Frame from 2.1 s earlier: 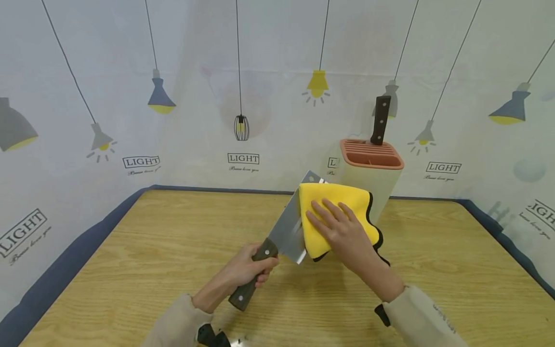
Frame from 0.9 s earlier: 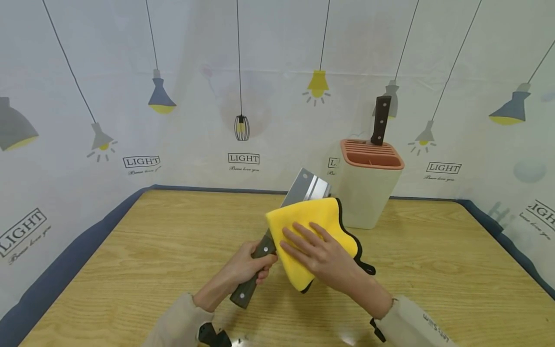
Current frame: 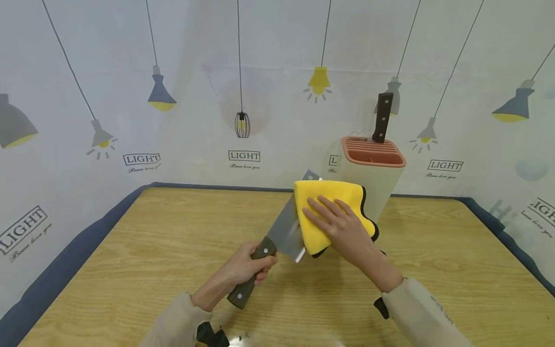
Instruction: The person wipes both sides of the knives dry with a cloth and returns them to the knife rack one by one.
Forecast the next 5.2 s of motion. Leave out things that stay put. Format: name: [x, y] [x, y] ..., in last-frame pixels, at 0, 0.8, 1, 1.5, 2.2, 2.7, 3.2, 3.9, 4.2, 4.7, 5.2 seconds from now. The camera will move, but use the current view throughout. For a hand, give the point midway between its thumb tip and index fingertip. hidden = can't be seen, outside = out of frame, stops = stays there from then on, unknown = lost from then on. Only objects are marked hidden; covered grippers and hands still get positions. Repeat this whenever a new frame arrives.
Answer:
yellow cloth with black trim: [332, 216] [344, 201] [344, 201] [336, 211] [319, 225] [311, 232] [310, 230] [328, 215] [335, 209] [342, 206] [340, 207]
right hand: [313, 215] [323, 202] [323, 202] [315, 211] [299, 226] [292, 235] [292, 234] [309, 216] [316, 210] [322, 206] [320, 208]

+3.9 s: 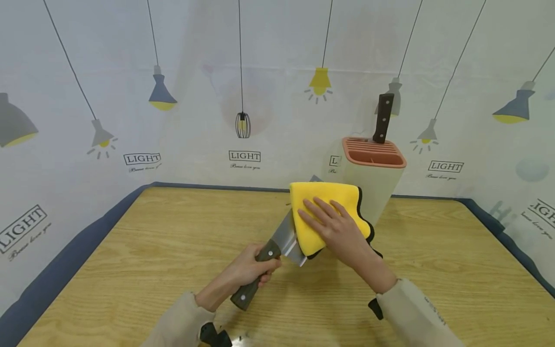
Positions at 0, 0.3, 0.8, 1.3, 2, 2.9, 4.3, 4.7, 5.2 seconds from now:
yellow cloth with black trim: [329, 216] [336, 210] [343, 206] [341, 208] [329, 220] [314, 234] [331, 215] [342, 208] [342, 211]
right hand: [309, 217] [316, 211] [322, 206] [321, 208] [309, 219] [294, 235] [313, 215] [323, 208] [322, 211]

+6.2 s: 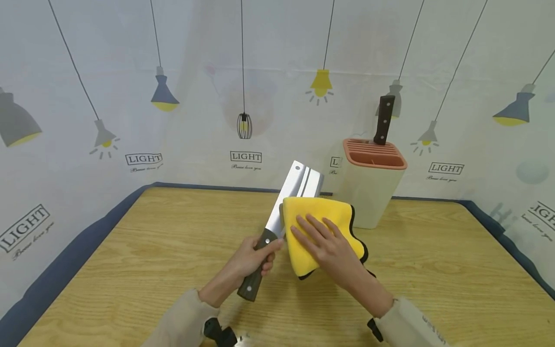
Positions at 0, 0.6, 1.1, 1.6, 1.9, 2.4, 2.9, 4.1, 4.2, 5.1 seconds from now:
steel cleaver with dark handle: [279, 225] [279, 223] [281, 223] [283, 222] [282, 219] [278, 214] [275, 211] [279, 213] [279, 213] [285, 223]
yellow cloth with black trim: [321, 233] [313, 246] [309, 245] [305, 250] [303, 255] [300, 272] [302, 285] [305, 270] [305, 269] [309, 245]
left hand: [281, 243] [272, 231] [276, 230] [278, 226] [275, 224] [272, 225] [271, 220] [272, 224] [273, 224] [281, 226]
right hand: [303, 233] [297, 243] [290, 243] [284, 251] [280, 256] [278, 273] [276, 287] [282, 268] [283, 267] [288, 242]

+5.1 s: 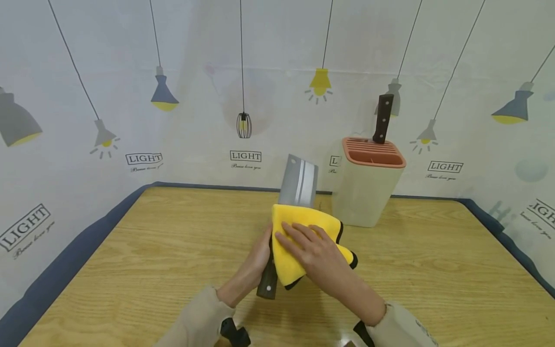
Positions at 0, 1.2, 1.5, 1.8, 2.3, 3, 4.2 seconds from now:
steel cleaver with dark handle: [284, 222] [277, 214] [275, 212] [275, 212] [274, 210] [281, 214] [282, 219]
yellow cloth with black trim: [309, 243] [302, 272] [301, 282] [300, 288] [299, 286] [307, 264] [307, 261]
left hand: [281, 224] [271, 223] [269, 222] [269, 221] [268, 220] [273, 221] [275, 228]
right hand: [288, 240] [280, 274] [279, 284] [280, 297] [282, 293] [285, 263] [282, 261]

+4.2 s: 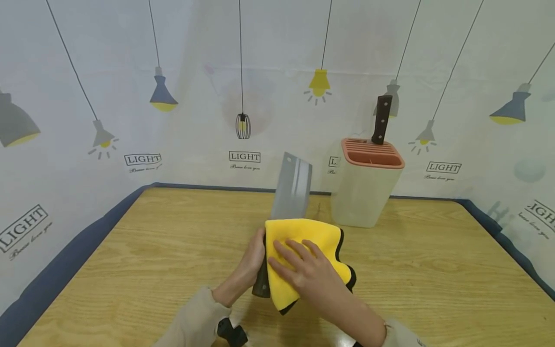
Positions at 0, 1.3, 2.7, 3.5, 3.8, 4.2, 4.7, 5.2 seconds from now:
steel cleaver with dark handle: [281, 220] [274, 213] [279, 220] [278, 217] [276, 214] [273, 210] [273, 207] [277, 210]
yellow cloth with black trim: [306, 261] [301, 292] [305, 261] [304, 261] [300, 275] [300, 287] [298, 295] [313, 280]
left hand: [274, 229] [271, 225] [276, 230] [275, 226] [270, 223] [268, 218] [272, 218] [279, 227]
right hand: [282, 262] [272, 304] [283, 258] [281, 258] [277, 271] [273, 286] [265, 313] [289, 276]

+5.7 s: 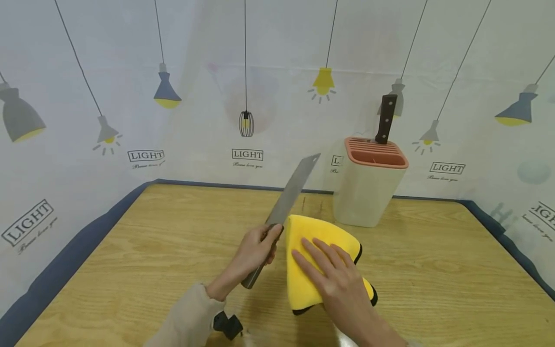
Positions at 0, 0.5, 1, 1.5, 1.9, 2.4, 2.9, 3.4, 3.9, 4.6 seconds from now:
steel cleaver with dark handle: [282, 214] [287, 220] [286, 221] [283, 218] [280, 214] [276, 209] [273, 205] [274, 204] [276, 203] [278, 205]
yellow cloth with black trim: [325, 263] [319, 262] [317, 251] [315, 248] [310, 257] [308, 275] [310, 281] [309, 271] [307, 252] [311, 232]
left hand: [281, 232] [286, 247] [290, 240] [288, 227] [283, 222] [279, 222] [278, 217] [279, 217] [275, 214] [282, 213]
right hand: [303, 256] [299, 253] [297, 245] [293, 247] [285, 255] [283, 276] [283, 282] [286, 270] [285, 251] [292, 231]

